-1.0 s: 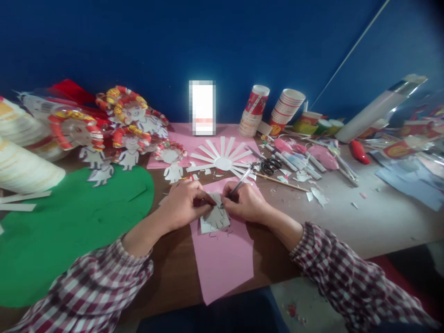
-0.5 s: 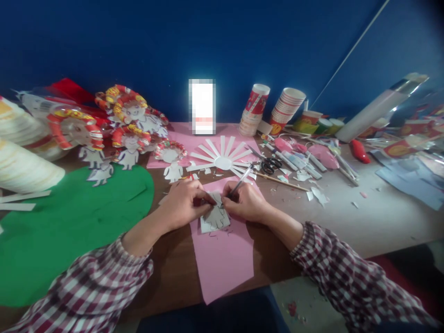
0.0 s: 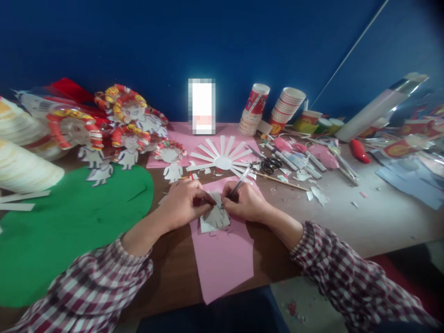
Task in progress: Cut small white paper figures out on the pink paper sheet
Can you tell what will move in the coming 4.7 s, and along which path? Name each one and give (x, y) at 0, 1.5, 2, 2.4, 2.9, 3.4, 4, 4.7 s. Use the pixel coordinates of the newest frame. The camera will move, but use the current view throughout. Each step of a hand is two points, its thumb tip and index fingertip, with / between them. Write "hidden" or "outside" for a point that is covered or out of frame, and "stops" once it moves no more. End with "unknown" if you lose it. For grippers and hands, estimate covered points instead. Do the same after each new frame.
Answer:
pen: (239, 185) (237, 185) (239, 185) (238, 186) (238, 185) (247, 175) (246, 177) (254, 173)
white paper figure template: (216, 215) (216, 214) (216, 214) (216, 214) (216, 214) (215, 213) (214, 212) (188, 176)
left hand: (210, 205)/(214, 203) (210, 205)/(214, 203) (209, 205)/(215, 203) (210, 205)/(214, 203) (209, 205)/(215, 203) (209, 205)/(214, 204) (207, 204)/(213, 205) (193, 178)/(195, 174)
right hand: (224, 201)/(224, 202) (225, 204)/(225, 203) (227, 201)/(228, 201) (226, 204)/(226, 203) (227, 201)/(227, 202) (228, 181)/(233, 185) (226, 186)/(231, 188) (262, 166)/(253, 151)

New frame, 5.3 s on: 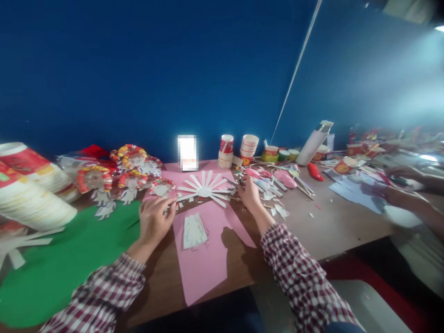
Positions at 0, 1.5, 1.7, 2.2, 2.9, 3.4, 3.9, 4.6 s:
pen: (243, 179) (282, 196) (284, 199) (287, 199) (288, 198) (286, 196) stops
white paper figure template: (171, 203) (153, 236) (153, 236) (153, 236) (153, 236) (155, 240) (148, 235) (140, 247)
left hand: (174, 204)/(176, 200) (129, 251)/(133, 248) (129, 251)/(133, 248) (129, 250)/(133, 246) (130, 251)/(135, 247) (148, 238)/(150, 239) (147, 227)/(143, 223) (179, 243)/(179, 237)
right hand: (240, 186)/(240, 178) (281, 204)/(279, 197) (284, 206)/(282, 197) (285, 201)/(289, 198) (289, 201)/(290, 198) (286, 203)/(283, 196) (284, 203)/(281, 196) (282, 203)/(279, 196)

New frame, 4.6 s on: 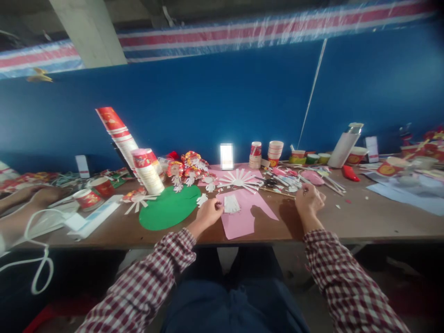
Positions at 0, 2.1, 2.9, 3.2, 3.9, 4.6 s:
white paper cup piece: (231, 203) (231, 202) (234, 195) (238, 200) (234, 197) (235, 199)
left hand: (221, 207)/(221, 205) (228, 188)/(224, 187) (231, 184)/(226, 187) (236, 188)/(230, 192) (241, 202)/(236, 201) (240, 202)/(237, 201)
right hand: (303, 190)/(301, 186) (301, 190)/(298, 186) (262, 189)/(257, 192) (248, 205)/(245, 209) (244, 207)/(239, 210) (244, 210)/(241, 208)

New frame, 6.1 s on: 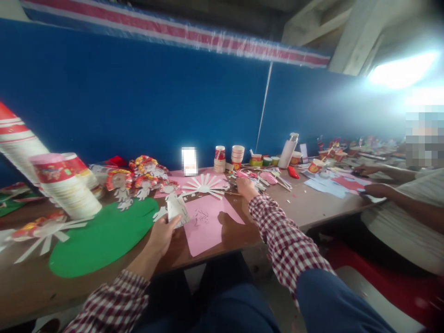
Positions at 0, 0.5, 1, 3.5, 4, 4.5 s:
white paper cup piece: hidden (180, 202) (185, 198) stops
black-handled scissors: hidden (228, 183) (206, 204) (202, 207) stops

